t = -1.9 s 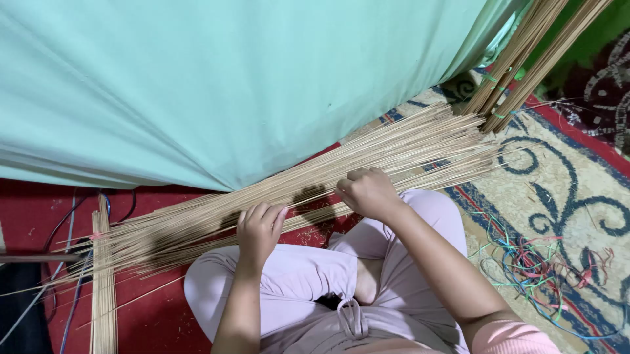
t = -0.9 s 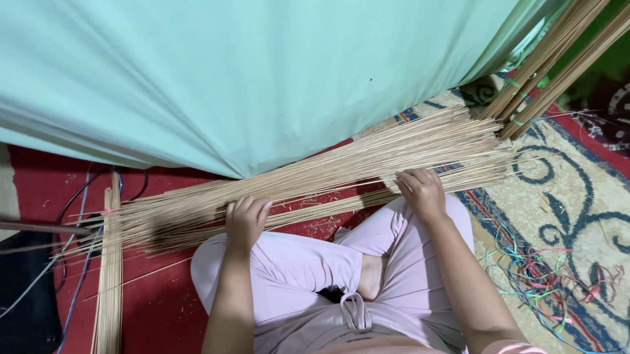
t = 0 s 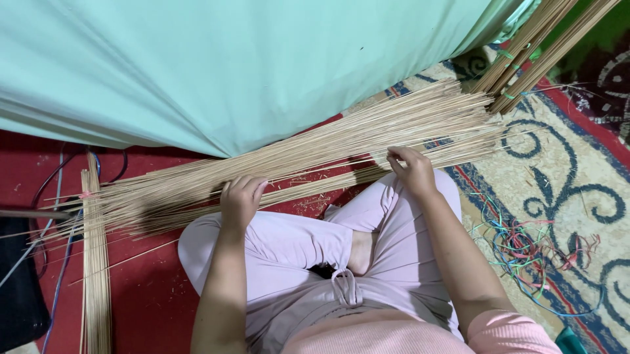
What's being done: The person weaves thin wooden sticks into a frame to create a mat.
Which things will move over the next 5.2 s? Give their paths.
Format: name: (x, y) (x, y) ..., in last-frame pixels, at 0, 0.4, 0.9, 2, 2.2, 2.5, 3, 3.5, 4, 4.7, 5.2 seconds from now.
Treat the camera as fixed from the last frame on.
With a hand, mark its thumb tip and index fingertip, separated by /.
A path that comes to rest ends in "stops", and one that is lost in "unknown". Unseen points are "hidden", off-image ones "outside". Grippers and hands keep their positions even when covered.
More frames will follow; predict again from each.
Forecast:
thin wooden stick: (325, 170) (324, 170) (321, 172) (314, 174) (314, 182) (316, 172) (314, 168) (316, 179) (321, 175) hidden hidden
small loose bunch of thin sticks: (323, 186) (323, 186) (323, 186) (323, 186) (323, 186) (323, 186) (323, 186) (323, 186) (323, 186) (326, 179) (325, 172)
left hand: (267, 182)/(266, 181) (267, 184)/(268, 182) (275, 183)/(275, 182) (297, 182)/(298, 179) (302, 185)/(302, 183) (294, 181)/(294, 179) (278, 179)/(279, 176) (212, 190)/(214, 189) (286, 187)/(287, 185) (294, 199)/(291, 182) (290, 189)/(289, 184)
right hand: (389, 158)/(387, 150) (388, 160)/(386, 157) (377, 162)/(378, 160) (369, 168)/(367, 165) (345, 184)/(335, 179) (381, 164)/(375, 159) (385, 156)/(380, 154) (398, 156)/(396, 156) (349, 166)/(343, 165) (365, 184)/(359, 168) (363, 174)/(362, 165)

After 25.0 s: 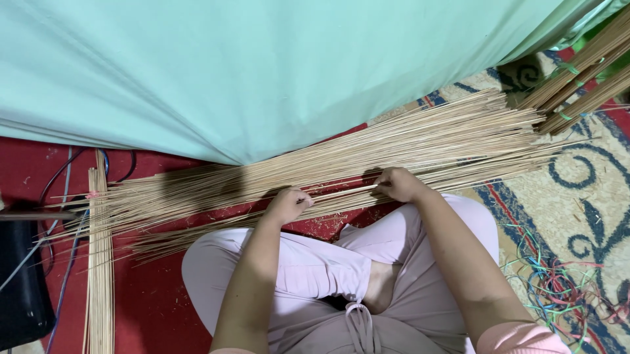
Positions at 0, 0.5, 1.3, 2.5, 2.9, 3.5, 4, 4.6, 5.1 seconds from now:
thin wooden stick: hidden hidden hidden hidden hidden hidden hidden (335, 184) (323, 200)
left hand: (310, 204)/(311, 203) (311, 207)/(311, 203) (311, 204)/(313, 202) (314, 220)/(314, 196) (310, 214)/(309, 199) (302, 193)/(297, 189) (297, 188)/(298, 186) (321, 195)/(313, 189) (291, 211)/(284, 211)
right hand: (375, 189)/(373, 185) (375, 191)/(372, 187) (377, 191)/(375, 185) (371, 195)/(368, 181) (386, 198)/(375, 185) (377, 184)/(377, 180) (375, 181)/(372, 169) (358, 186)/(355, 184) (393, 193)/(390, 189)

